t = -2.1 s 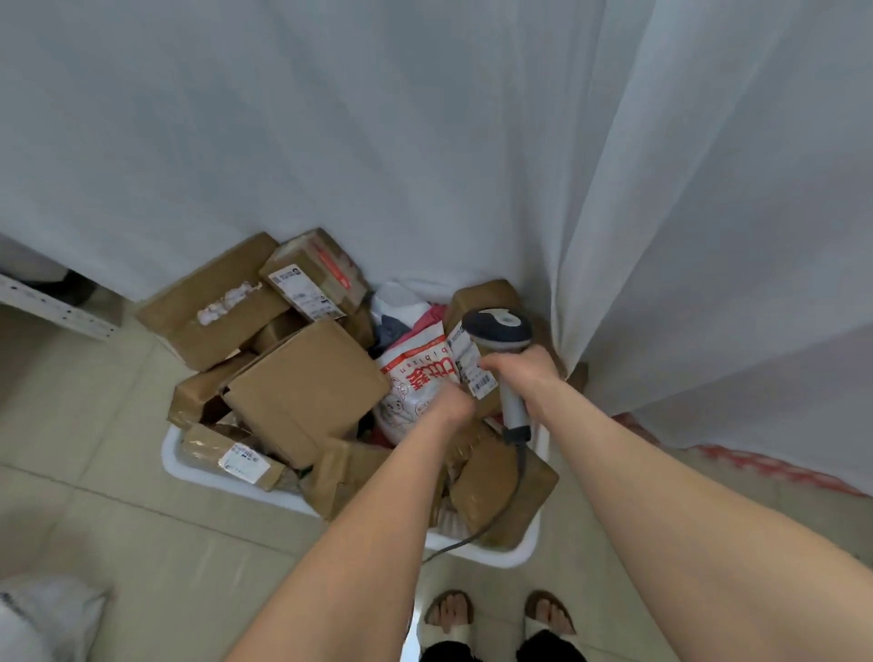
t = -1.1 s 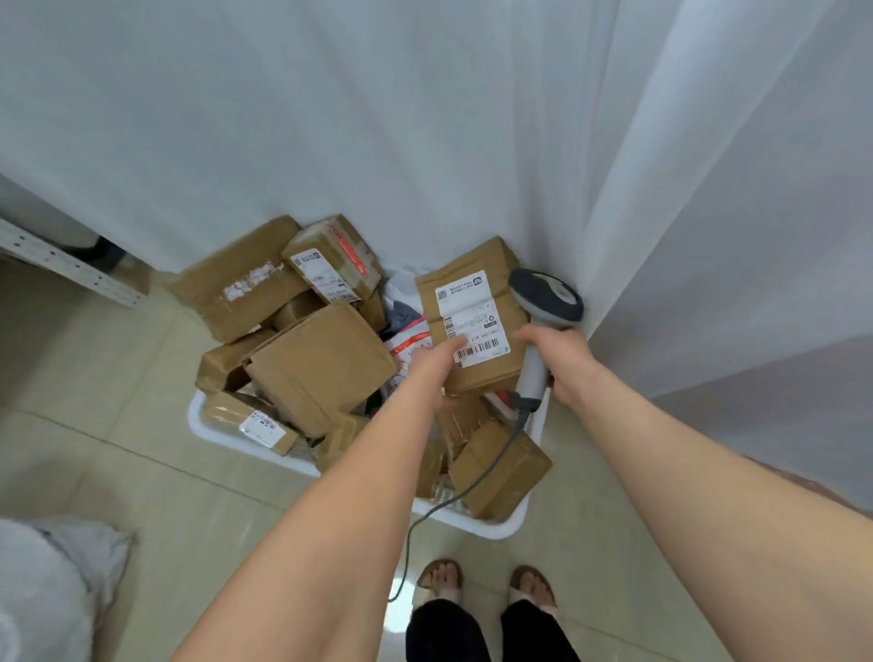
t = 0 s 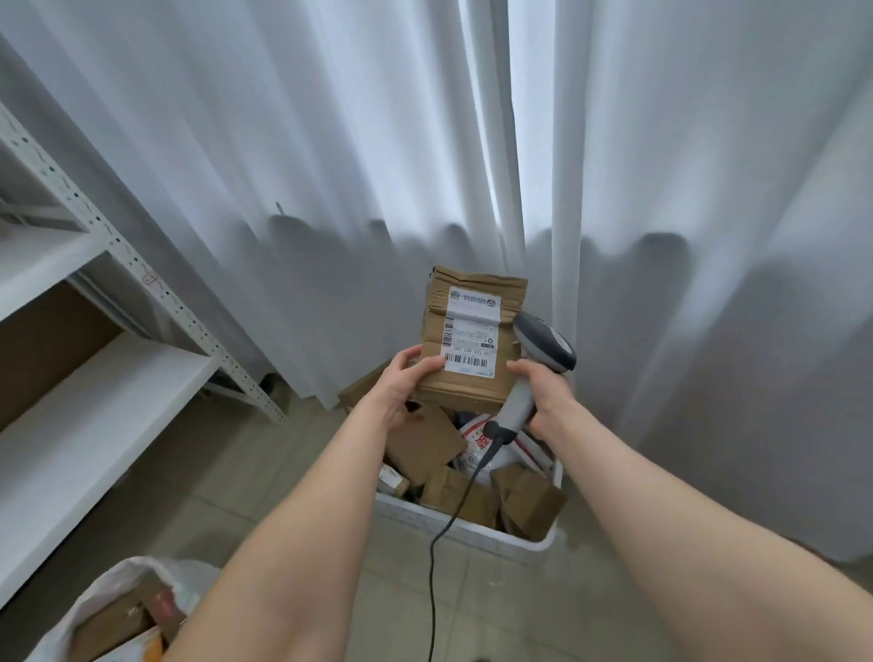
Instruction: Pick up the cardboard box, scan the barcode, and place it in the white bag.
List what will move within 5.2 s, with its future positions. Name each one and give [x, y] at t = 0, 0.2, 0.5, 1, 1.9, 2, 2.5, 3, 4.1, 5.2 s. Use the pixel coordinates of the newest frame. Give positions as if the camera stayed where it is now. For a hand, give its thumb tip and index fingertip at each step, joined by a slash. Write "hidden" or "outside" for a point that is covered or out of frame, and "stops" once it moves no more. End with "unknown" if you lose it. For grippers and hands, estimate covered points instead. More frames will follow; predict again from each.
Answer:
handheld barcode scanner: [533, 362] [533, 351] [499, 351] [487, 354] [479, 350] [476, 349] [450, 356] [399, 396] outside outside
creased cardboard box with white label: [471, 337] [465, 329] [428, 323] [436, 321] [434, 321] [431, 320] [413, 323] [358, 353] outside outside
left hand: [451, 355]/[431, 350] [441, 354]/[419, 349] [417, 342]/[390, 342] [412, 336]/[393, 338] [409, 334]/[391, 335] [406, 334]/[388, 335] [387, 337]/[369, 339] [326, 370]/[312, 378] outside outside
right hand: [498, 366]/[506, 364] [497, 357]/[506, 353] [473, 362]/[474, 364] [455, 361]/[457, 365] [453, 358]/[453, 365] [448, 358]/[448, 364] [420, 363]/[422, 370] [364, 404]/[370, 409] outside outside

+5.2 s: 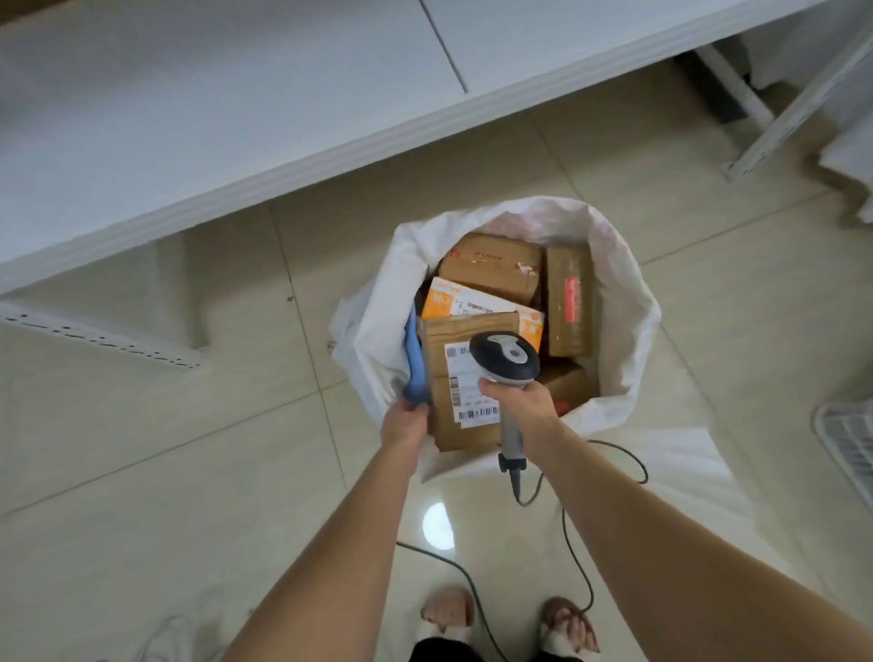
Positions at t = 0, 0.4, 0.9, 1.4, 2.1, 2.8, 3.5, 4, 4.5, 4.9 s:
handheld barcode scanner: [507, 378] [492, 382] [474, 375] [467, 378] [673, 358] hidden hidden outside outside outside
white woven bag: [498, 334] [498, 334] [502, 318] [506, 323] [458, 325] stops
left hand: [427, 403]/[422, 404] [404, 409]/[353, 409] [412, 438]/[410, 443] [388, 408]/[392, 403] [524, 286]/[506, 263] outside unknown
right hand: [481, 388]/[490, 387] [456, 385]/[492, 385] [441, 387]/[466, 380] [438, 380]/[463, 381] [611, 356]/[619, 369] unknown

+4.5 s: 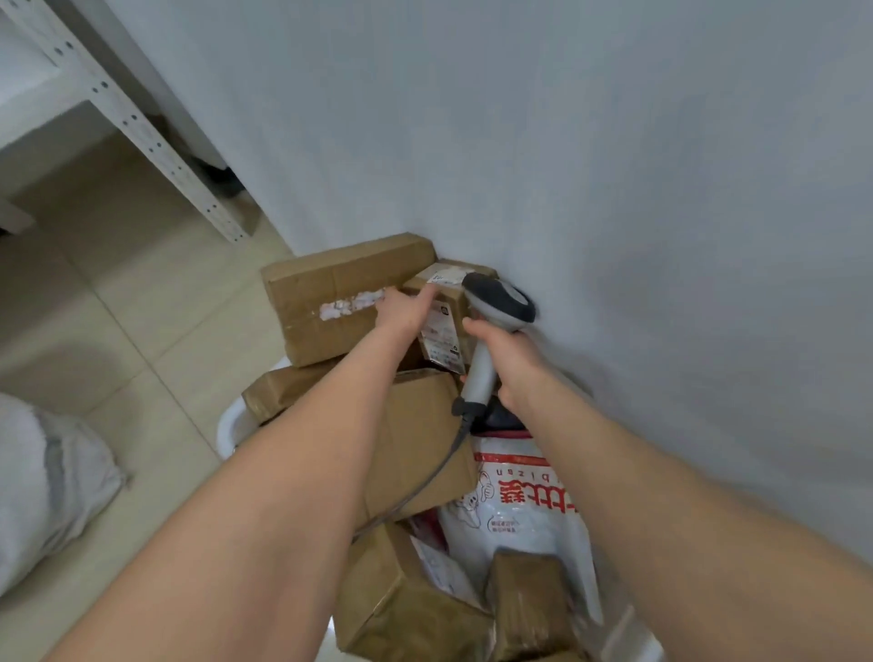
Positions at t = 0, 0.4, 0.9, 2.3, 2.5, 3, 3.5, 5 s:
handheld barcode scanner: [492, 324] [513, 321] [540, 280] hidden hidden hidden hidden hidden
small cardboard box with red-striped tape: [447, 311] [455, 318] [396, 259] hidden hidden hidden hidden hidden
left hand: [437, 282]/[399, 292] [429, 280]/[420, 294] [295, 150]/[337, 230] unknown
right hand: [453, 317]/[464, 331] [475, 323]/[480, 332] [469, 309]/[480, 289] unknown

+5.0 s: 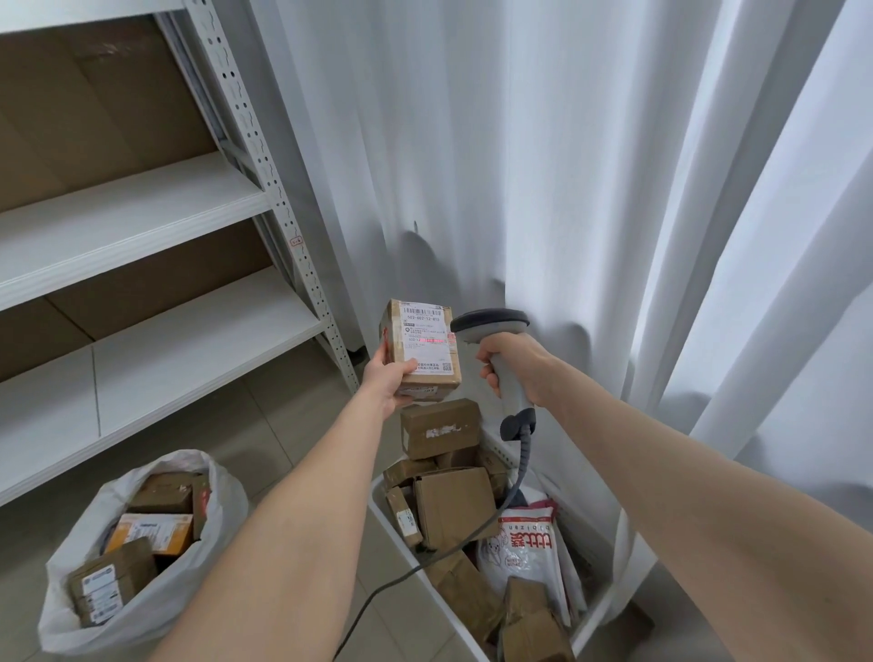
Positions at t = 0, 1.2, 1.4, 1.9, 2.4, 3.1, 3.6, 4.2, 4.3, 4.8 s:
handheld barcode scanner: [498, 344] [509, 340] [496, 342] [407, 365] [142, 418] [123, 441] [187, 475] [179, 443] [187, 435] [329, 454]
small cardboard box with red-striped tape: [420, 348] [430, 358] [421, 366] [340, 393] [67, 460] [74, 474] [175, 525] [177, 545] stops
left hand: [417, 368]/[397, 339] [426, 380]/[401, 350] [417, 390]/[387, 358] [336, 417]/[305, 387] [62, 478]/[47, 470] [75, 488]/[61, 492] [165, 538]/[157, 536] [153, 454]/[160, 451] [167, 439]/[169, 432] [315, 432]/[316, 419]
right hand: [480, 360]/[479, 360] [488, 354]/[487, 356] [474, 355]/[474, 357] [383, 380]/[385, 382] [107, 425]/[124, 430] [104, 450]/[110, 455] [175, 481]/[176, 482] [165, 445]/[167, 448] [173, 434]/[176, 439] [315, 447]/[313, 456]

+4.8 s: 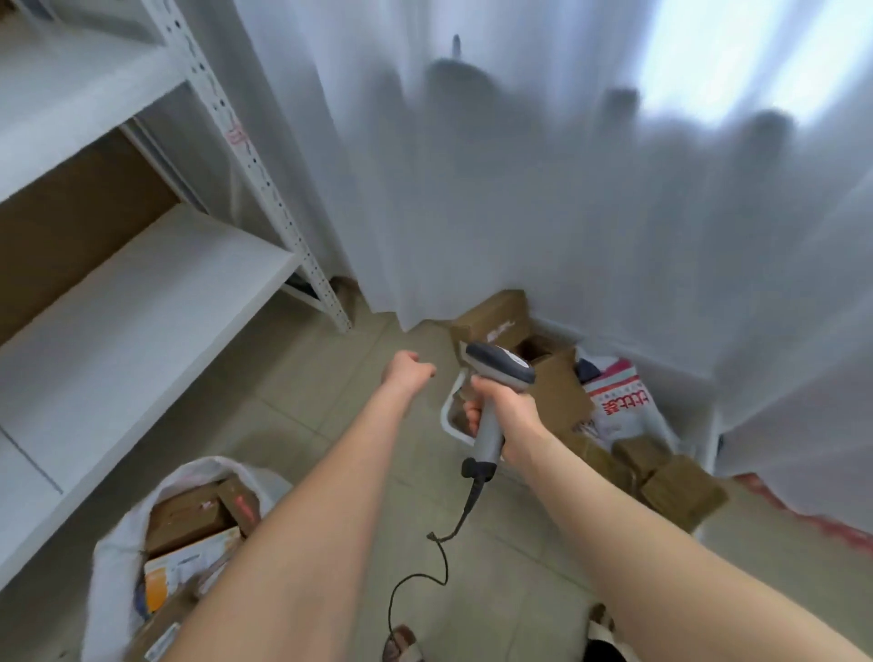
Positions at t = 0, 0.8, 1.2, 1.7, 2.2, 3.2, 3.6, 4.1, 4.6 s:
handheld barcode scanner: [495, 386] [641, 376] [609, 378] [624, 370] [706, 306] [775, 209] [804, 145] [822, 109] [853, 94]
wide flat cardboard box with crumpled edge: [557, 392] [557, 392] [549, 401] [568, 380] [656, 290] [688, 226] [713, 110] [651, 155] [605, 159]
left hand: [432, 370]/[414, 356] [580, 372]/[548, 357] [547, 386]/[520, 378] [574, 374]/[538, 360] [676, 277]/[629, 280] [722, 201]/[682, 206] [735, 129]/[671, 121] [754, 122]/[684, 110] [527, 128]/[479, 204]
right hand: [471, 384]/[470, 396] [623, 365]/[618, 377] [591, 371]/[590, 380] [604, 362]/[602, 373] [680, 288]/[669, 302] [726, 198]/[704, 207] [715, 130]/[734, 155] [723, 142]/[757, 128] [751, 130]/[776, 112]

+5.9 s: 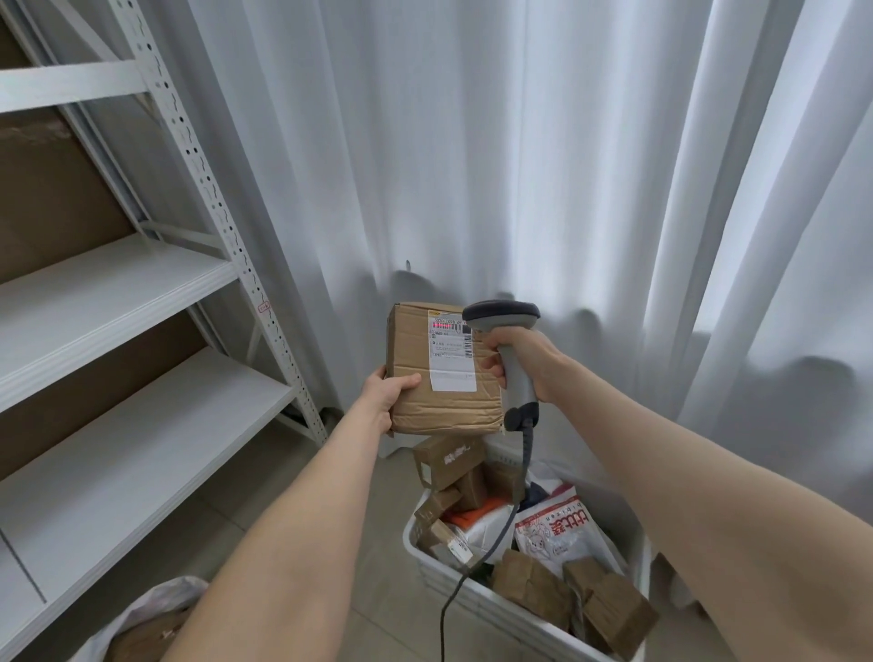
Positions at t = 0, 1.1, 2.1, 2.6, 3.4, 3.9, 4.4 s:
handheld barcode scanner: [507, 338] [417, 349] [276, 465] [54, 564] [122, 626] [136, 608] [222, 523]
wide flat cardboard box with crumpled edge: [445, 369] [367, 386] [198, 525] outside outside outside outside
left hand: [422, 378]/[408, 368] [347, 400]/[336, 391] [181, 534]/[162, 546] outside outside outside [188, 538]/[187, 528]
right hand: [485, 348]/[483, 351] [399, 361]/[398, 365] [242, 490]/[246, 492] [22, 588]/[29, 592] [106, 639]/[110, 637] [107, 623]/[120, 629] [200, 530]/[204, 532]

